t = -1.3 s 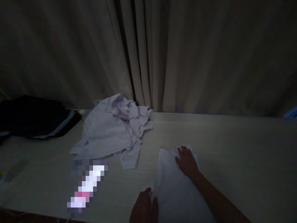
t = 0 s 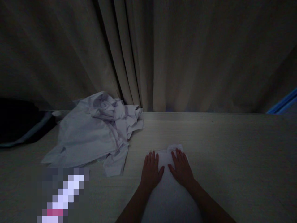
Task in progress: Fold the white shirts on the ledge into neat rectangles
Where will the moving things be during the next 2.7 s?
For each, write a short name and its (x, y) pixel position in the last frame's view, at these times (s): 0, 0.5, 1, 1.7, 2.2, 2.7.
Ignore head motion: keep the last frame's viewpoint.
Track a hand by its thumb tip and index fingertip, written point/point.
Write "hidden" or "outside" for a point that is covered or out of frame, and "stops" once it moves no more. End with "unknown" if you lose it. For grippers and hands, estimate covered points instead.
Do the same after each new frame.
white collared shirt: (168, 189) (168, 189) (168, 189) (169, 193) (171, 191) (173, 195)
left hand: (163, 167)/(158, 155) (159, 215)/(158, 196) (151, 216)/(148, 197) outside outside outside
right hand: (169, 166)/(172, 153) (171, 214)/(172, 192) outside/(190, 207) outside outside outside

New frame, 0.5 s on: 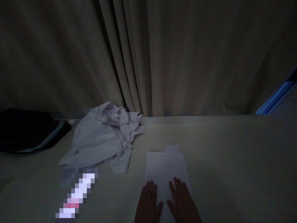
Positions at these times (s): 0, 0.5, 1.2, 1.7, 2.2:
left hand: (159, 203)/(158, 186) (152, 203)/(149, 188) (143, 219)/outside (150, 222)/outside outside
right hand: (169, 201)/(169, 183) (184, 211)/(184, 193) outside outside/(196, 222) outside

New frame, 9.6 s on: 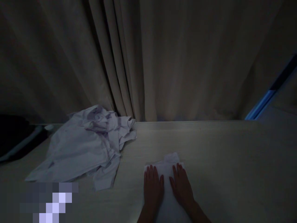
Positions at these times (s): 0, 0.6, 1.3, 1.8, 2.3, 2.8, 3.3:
left hand: (160, 177)/(155, 168) (159, 171)/(156, 163) (160, 169)/(157, 161) (161, 169)/(157, 161) (161, 170)/(157, 161) (162, 183)/(159, 169) (157, 211)/(155, 193)
right hand: (170, 178)/(174, 167) (169, 170)/(173, 164) (170, 169)/(174, 160) (169, 161)/(173, 154) (167, 155)/(171, 150) (176, 178)/(178, 166) (182, 209)/(183, 191)

